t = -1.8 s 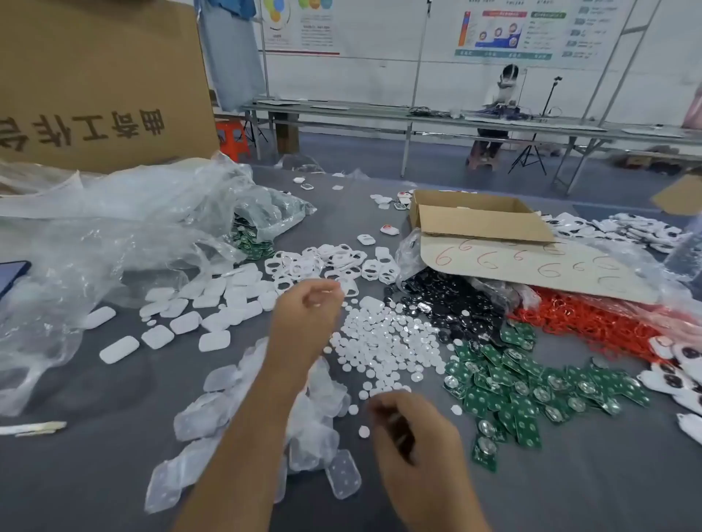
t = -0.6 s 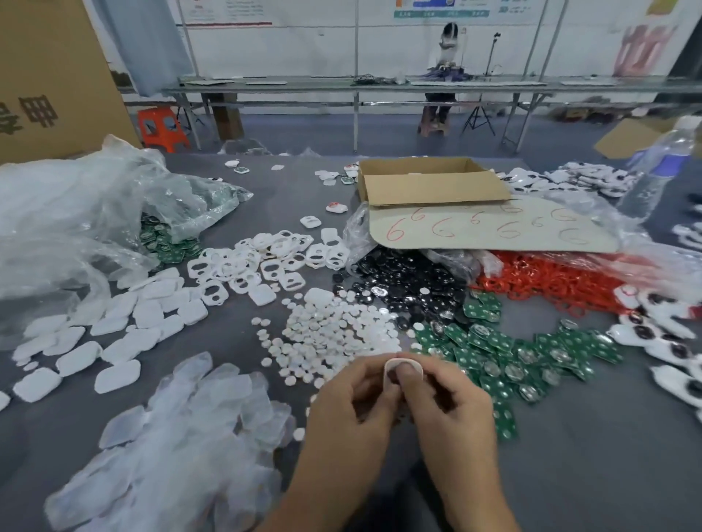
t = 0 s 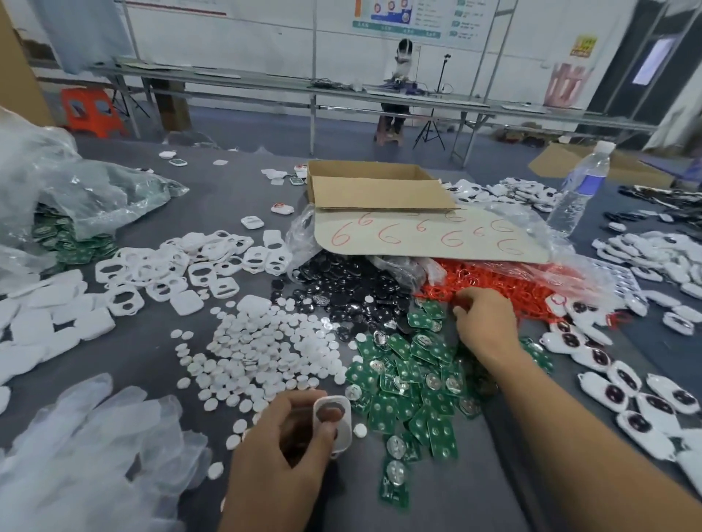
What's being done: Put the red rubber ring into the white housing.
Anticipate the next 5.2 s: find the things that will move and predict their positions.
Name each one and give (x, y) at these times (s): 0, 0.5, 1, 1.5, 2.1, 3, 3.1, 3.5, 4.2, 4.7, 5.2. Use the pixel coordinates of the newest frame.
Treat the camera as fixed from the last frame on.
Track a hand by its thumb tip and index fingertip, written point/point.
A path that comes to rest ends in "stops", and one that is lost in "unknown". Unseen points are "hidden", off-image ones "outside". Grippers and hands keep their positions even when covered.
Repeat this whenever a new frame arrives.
white plastic housing: (332, 423) (330, 430) (303, 416) (300, 415) (323, 427) (324, 427) (328, 428) (336, 433) (340, 442) (339, 441) (345, 449)
red rubber ring: hidden (468, 294) (334, 405) (344, 411) (349, 409) (347, 414) (342, 418) (337, 419) (332, 429) (333, 428) (340, 437)
left hand: (337, 426)/(337, 401) (321, 423)/(345, 404) (360, 433)/(339, 392) (348, 428)/(339, 419) (344, 434)/(328, 410) (321, 412)/(341, 391) (324, 418)/(343, 391) (335, 430)/(357, 402) (339, 438)/(362, 408) (339, 432)/(362, 407) (347, 441)/(375, 423)
right hand: (460, 306)/(456, 297) (466, 283)/(465, 289) (334, 414)/(336, 411) (340, 413)/(347, 419) (350, 403)/(347, 395) (338, 434)/(335, 407) (337, 435)/(323, 408) (337, 428)/(322, 405) (336, 433)/(323, 418) (339, 430)/(326, 418) (337, 450)/(339, 431)

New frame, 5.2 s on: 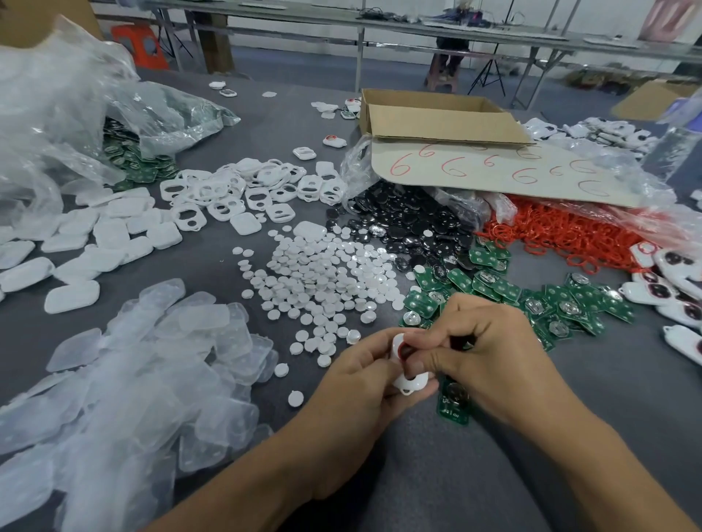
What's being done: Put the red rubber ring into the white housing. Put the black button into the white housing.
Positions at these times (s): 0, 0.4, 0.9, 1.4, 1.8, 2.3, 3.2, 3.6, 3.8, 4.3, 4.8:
white plastic housing: (408, 365) (404, 374) (398, 336) (382, 351) (374, 342) (367, 337) (370, 343) (380, 350) (383, 351) (398, 352) (398, 348)
red rubber ring: (406, 352) (400, 340) (393, 326) (378, 341) (370, 334) (360, 333) (363, 337) hidden hidden hidden hidden
black oval button: hidden hidden hidden (415, 250) (408, 243) (401, 319) (396, 327) (393, 335) (381, 342) (394, 341) (395, 335)
left hand: (409, 360)/(442, 343) (396, 332)/(421, 338) (408, 340)/(402, 304) (388, 338)/(397, 318) (387, 343)/(387, 311) (401, 329)/(401, 314) (394, 338)/(396, 315) (385, 355)/(398, 304) (386, 355)/(399, 304) (406, 348)/(413, 322) (389, 340)/(405, 332)
right hand: (402, 364)/(406, 346) (403, 346)/(403, 324) (407, 333)/(403, 316) (401, 252)/(400, 232) (413, 253)/(399, 230) (407, 329)/(403, 310) (405, 334)/(394, 308) (398, 341)/(391, 323) (391, 346)/(390, 330) (398, 342)/(396, 333) (399, 338)/(399, 331)

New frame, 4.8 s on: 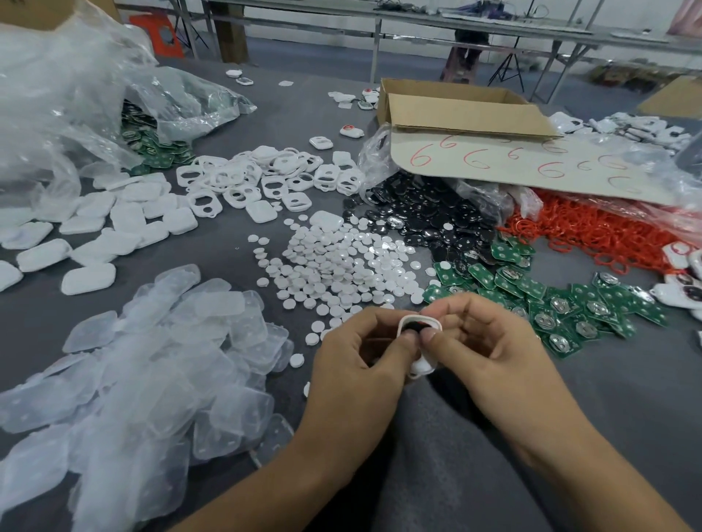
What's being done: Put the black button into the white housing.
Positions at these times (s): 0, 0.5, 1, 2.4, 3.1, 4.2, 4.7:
white plastic housing: (419, 342) (326, 303) (347, 307) (411, 337) (411, 341) (422, 346) (433, 340)
black oval button: (416, 329) (317, 294) (340, 296) (411, 326) (411, 332) (421, 336) (428, 328)
small white round button: hidden hidden (392, 320) hidden hidden hidden (436, 353)
left hand: (409, 334)/(426, 327) (318, 286)/(312, 292) (343, 288)/(337, 292) (409, 327)/(418, 320) (404, 329)/(409, 326) (417, 340)/(424, 331) (454, 383)/(430, 327)
right hand: (420, 333)/(421, 324) (394, 330)/(386, 309) (398, 318)/(392, 320) (421, 348)/(419, 342) (418, 351)/(429, 332) (419, 360)/(419, 326) (426, 348)/(415, 325)

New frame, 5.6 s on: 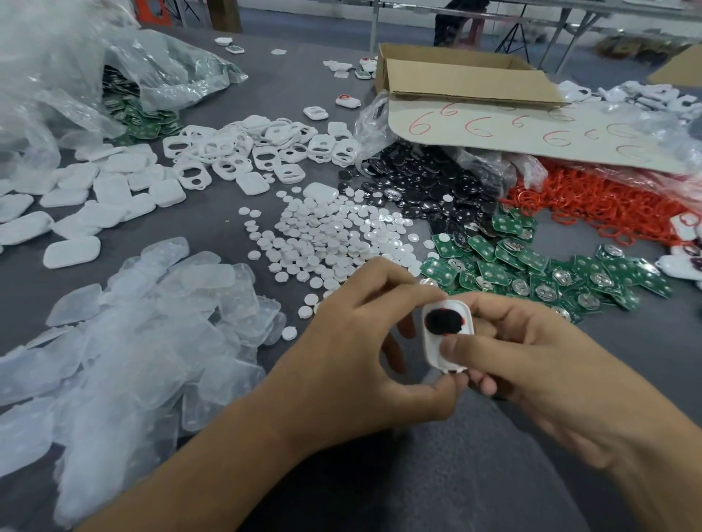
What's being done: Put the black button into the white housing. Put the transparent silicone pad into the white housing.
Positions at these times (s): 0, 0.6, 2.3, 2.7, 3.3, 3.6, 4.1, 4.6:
white plastic housing: (448, 335) (436, 323) (429, 335) (432, 344) (435, 356) (439, 357) stops
red rubber ring: (445, 322) (432, 310) (425, 325) (428, 334) (432, 346) (435, 349) (435, 349) hidden
black oval button: (443, 321) (431, 309) (424, 324) (428, 333) (432, 345) (434, 347) (434, 346) hidden
small white round button: hidden hidden (435, 345) (437, 354) (439, 366) (442, 368) stops
transparent silicone pad: hidden hidden hidden hidden (341, 265) (452, 322) (450, 324) (444, 326)
left hand: (450, 373)/(439, 293) (445, 358)/(424, 292) (450, 364)/(425, 310) unknown
right hand: (430, 356)/(421, 334) (416, 341)/(414, 311) (424, 258)/(391, 291) unknown

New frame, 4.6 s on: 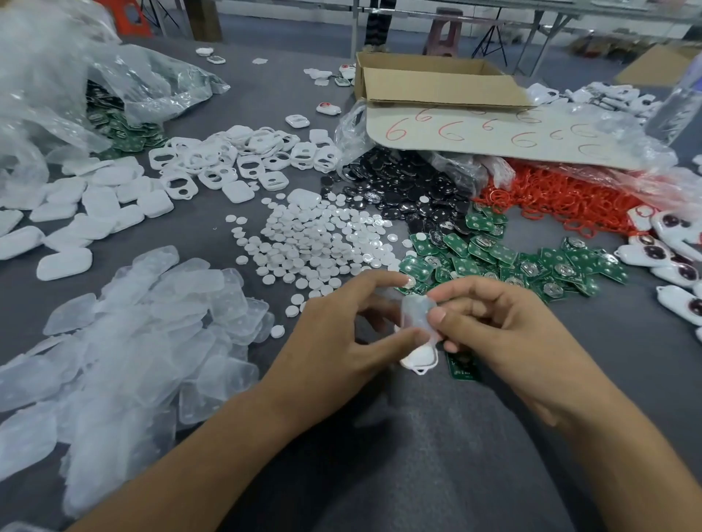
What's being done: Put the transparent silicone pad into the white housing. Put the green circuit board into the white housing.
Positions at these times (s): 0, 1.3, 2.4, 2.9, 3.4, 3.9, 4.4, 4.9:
transparent silicone pad: (418, 317) (410, 344) stops
green circuit board: (464, 366) hidden (470, 369) (466, 375) (464, 357) (466, 377) (469, 406) (455, 355)
left hand: (431, 343)/(412, 283) (433, 387)/(415, 326) (426, 380)/(397, 335) stops
right hand: (429, 318)/(427, 304) (410, 350)/(397, 337) (461, 375)/(448, 334) (458, 413)/(437, 348) (464, 350)/(450, 327) (463, 399)/(451, 362) (467, 447)/(454, 387) (465, 354)/(454, 338)

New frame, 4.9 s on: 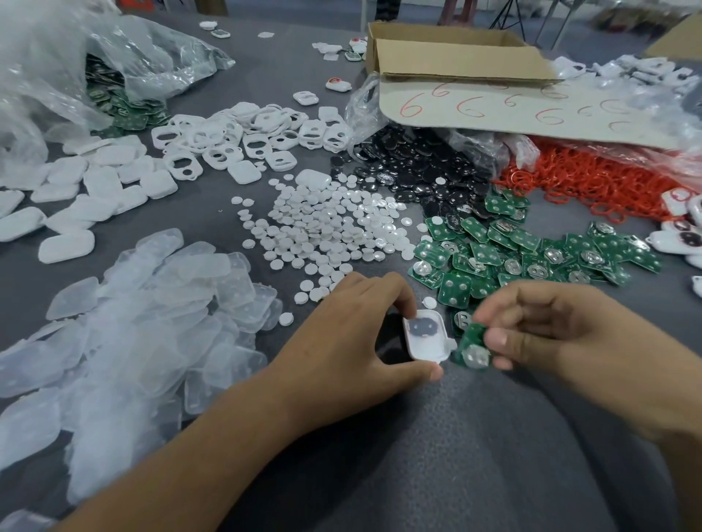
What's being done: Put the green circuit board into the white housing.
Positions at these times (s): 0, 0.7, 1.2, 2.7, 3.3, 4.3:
green circuit board: (474, 347) (429, 334) (436, 328) (424, 334) stops
right hand: (487, 347)/(475, 329) (433, 311)/(421, 302) (439, 301)/(426, 307) (421, 350)/(418, 338) (427, 353)/(425, 343) (426, 354)/(427, 349)

